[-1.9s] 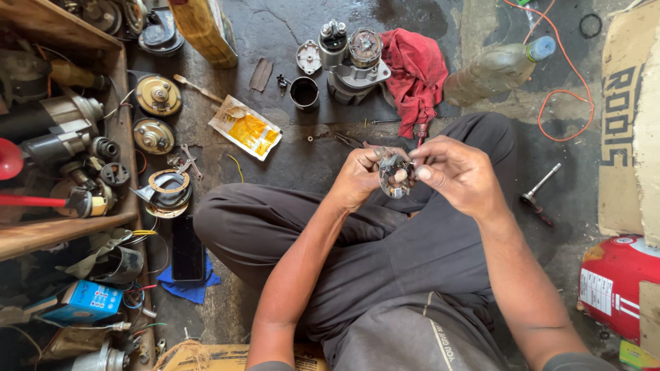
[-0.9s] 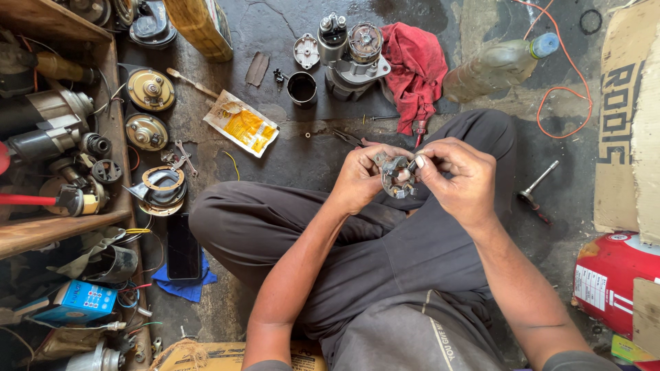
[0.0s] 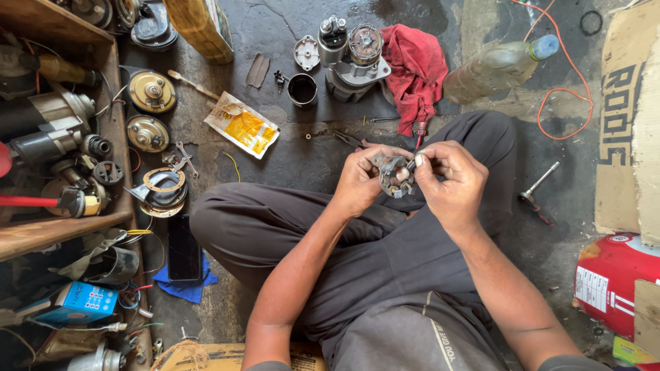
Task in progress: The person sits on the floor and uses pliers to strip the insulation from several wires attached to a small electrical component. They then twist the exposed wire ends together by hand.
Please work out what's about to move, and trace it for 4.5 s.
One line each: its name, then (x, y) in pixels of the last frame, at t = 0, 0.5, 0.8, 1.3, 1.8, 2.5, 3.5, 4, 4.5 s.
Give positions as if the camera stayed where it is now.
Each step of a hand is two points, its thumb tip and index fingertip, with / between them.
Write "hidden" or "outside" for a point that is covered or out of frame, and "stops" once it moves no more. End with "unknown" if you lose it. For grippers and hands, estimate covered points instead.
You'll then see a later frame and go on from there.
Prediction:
round metal brush holder plate: (397, 176) (396, 172) (401, 174) (406, 180) (404, 187) (403, 198) (418, 201) (413, 206) (421, 220)
left hand: (405, 171)/(410, 158) (404, 168)/(411, 153) (410, 169)/(416, 152) (413, 177)/(412, 167) (410, 185)/(417, 167) (409, 196)/(422, 181) (404, 197)/(430, 181) (417, 204)/(431, 191) (411, 210)/(436, 198)
right hand: (420, 156)/(423, 156) (420, 179)/(425, 156) (427, 173)/(429, 154) (428, 177)/(432, 160) (429, 179)/(432, 169) (432, 195)/(433, 185) (448, 184)/(440, 188) (446, 207)/(446, 195) (445, 205)/(444, 208)

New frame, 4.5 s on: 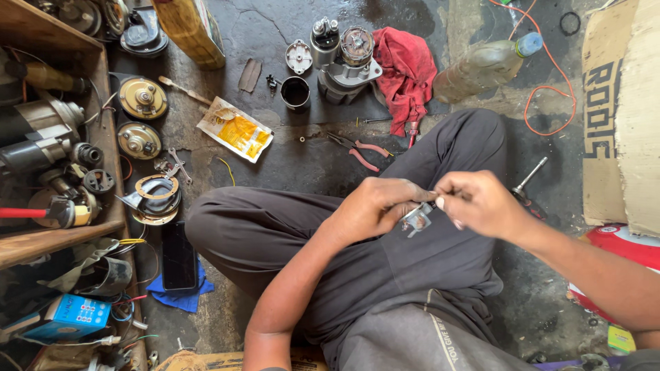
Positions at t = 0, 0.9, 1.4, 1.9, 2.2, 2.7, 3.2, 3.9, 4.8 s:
round metal brush holder plate: (417, 217) (415, 210) (413, 198) (413, 210) (417, 204) (416, 209) (415, 207) (415, 196) (400, 140)
left hand: (407, 207)/(431, 195) (420, 207)/(435, 196) (414, 195)/(428, 182) (418, 210)/(432, 198) (418, 198)/(435, 186) (414, 208)/(433, 193) (417, 204)/(432, 195) (420, 197)/(431, 184) (387, 145)/(365, 118)
right hand: (439, 203)/(438, 205) (444, 205)/(449, 199) (458, 185)/(457, 170) (443, 204)/(446, 201) (446, 189)/(443, 198) (445, 203)/(450, 198) (443, 202)/(441, 206) (442, 189)/(438, 197) (418, 140)/(421, 139)

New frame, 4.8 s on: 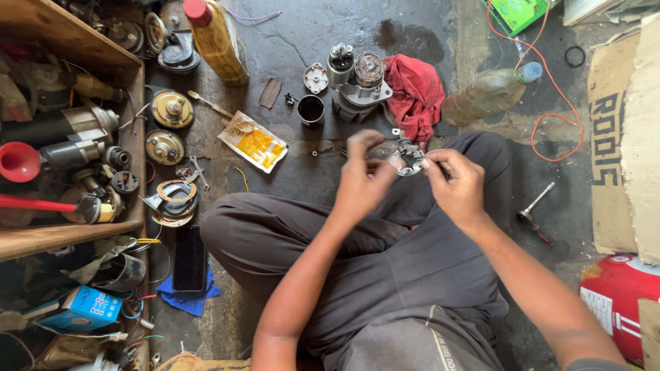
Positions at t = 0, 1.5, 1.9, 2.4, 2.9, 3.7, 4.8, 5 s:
round metal brush holder plate: (407, 159) (369, 134) (365, 132) (366, 136) (367, 139) (377, 142) (352, 131) (361, 135)
pink-handled needle-nose pliers: (343, 154) hidden hidden (424, 168) (418, 172) (419, 181) (404, 177) (386, 172)
left hand: (395, 162)/(375, 136) (381, 150)/(374, 131) (377, 151)/(372, 129) (381, 151)/(372, 133) (383, 154)/(374, 136) (386, 159)/(380, 139) (365, 145)/(357, 130) (372, 152)/(365, 132)
right hand: (425, 160)/(428, 158) (375, 191)/(370, 163) (373, 161)/(365, 161) (445, 185)/(435, 174) (431, 185)/(430, 174) (436, 196)/(430, 192) (419, 212)/(408, 201) (392, 180)/(393, 176)

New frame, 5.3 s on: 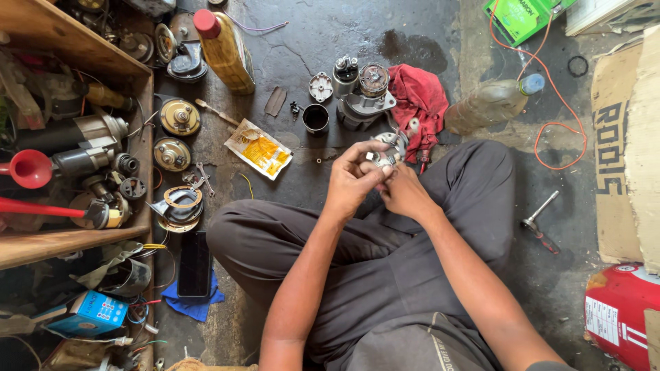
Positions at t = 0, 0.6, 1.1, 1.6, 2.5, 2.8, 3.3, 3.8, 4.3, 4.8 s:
round metal brush holder plate: (386, 150) (419, 171) (303, 129) (268, 127) (312, 125) (311, 129) (404, 165) (404, 161) (401, 164) (407, 164)
pink-handled needle-nose pliers: (383, 178) (366, 173) (348, 169) stops
small dark carbon brush: (293, 105) (293, 105) hidden hidden hidden hidden (412, 167) (420, 165) hidden hidden
left hand: (388, 169)/(386, 145) (413, 184)/(400, 143) (295, 128)/(293, 116) (258, 131)/(251, 117) (295, 125)/(293, 113) (294, 119)/(297, 114) (391, 166)/(401, 160) (410, 173)/(411, 164) (411, 174)/(405, 174) (399, 171)/(407, 168)
right hand: (383, 187)/(380, 177) (433, 173)/(423, 157) (332, 170)/(328, 164) (277, 130)/(284, 116) (288, 110)/(290, 99) (327, 159)/(325, 146) (424, 176)/(422, 164) (426, 173)/(432, 157) (417, 172)/(421, 166) (423, 174)/(428, 162)

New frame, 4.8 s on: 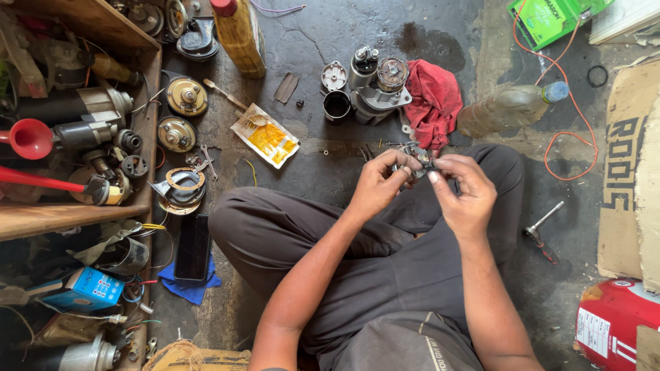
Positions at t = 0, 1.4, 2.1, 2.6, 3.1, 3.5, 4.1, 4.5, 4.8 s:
round metal brush holder plate: (416, 163) (413, 169) (363, 145) (347, 159) (349, 161) (346, 165) stops
pink-handled needle-nose pliers: (367, 155) (367, 155) (367, 155) (380, 171) (425, 159) (410, 161) (447, 199) (445, 181) (437, 151)
short yellow wire: (254, 171) (254, 171) (254, 171) (254, 171) (254, 171) (254, 171) (252, 166) (396, 131) (405, 137)
left hand: (407, 170)/(416, 167) (412, 170)/(418, 155) (357, 148)/(352, 130) (343, 157)/(338, 145) (349, 150)/(336, 144) (254, 157)/(243, 159) (241, 133)/(241, 135) (384, 133)/(381, 130) (398, 140)/(392, 139)
right hand: (432, 175)/(439, 163) (423, 188)/(423, 166) (401, 177)/(407, 169) (379, 166)/(390, 179) (440, 157)/(430, 155) (417, 168)/(418, 164) (427, 189)/(420, 171) (415, 197)/(407, 180) (406, 189)/(394, 158)

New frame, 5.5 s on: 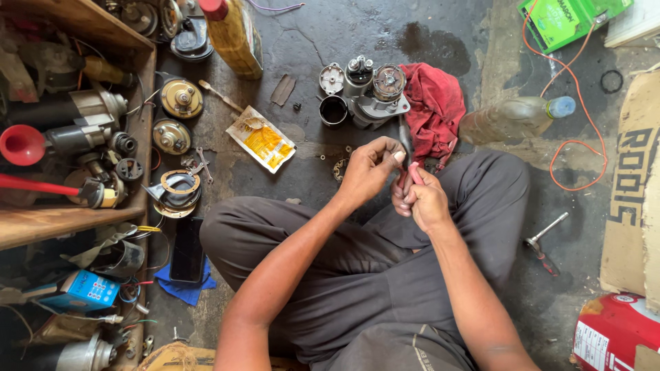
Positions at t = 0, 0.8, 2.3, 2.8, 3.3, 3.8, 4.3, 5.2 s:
pink-handled needle-nose pliers: (409, 163) (438, 155) (412, 165) (410, 165) (421, 170) (421, 164) (414, 173) (413, 173)
short yellow wire: (406, 144) (411, 143) (419, 149) (416, 149) (422, 153) (418, 146) (412, 148) (423, 155)
left hand: (402, 154)/(401, 154) (394, 155)/(394, 152) (399, 154)/(399, 148) (398, 157)/(396, 155) (408, 163)/(400, 163) (407, 162)/(401, 159) (398, 157)/(394, 165) (405, 154)/(403, 169)
right hand: (407, 196)/(411, 188) (426, 188)/(428, 179) (411, 191)/(405, 166) (417, 189)/(410, 170) (425, 201)/(421, 192) (425, 196)/(420, 184) (416, 193)/(412, 183) (405, 186)/(402, 174)

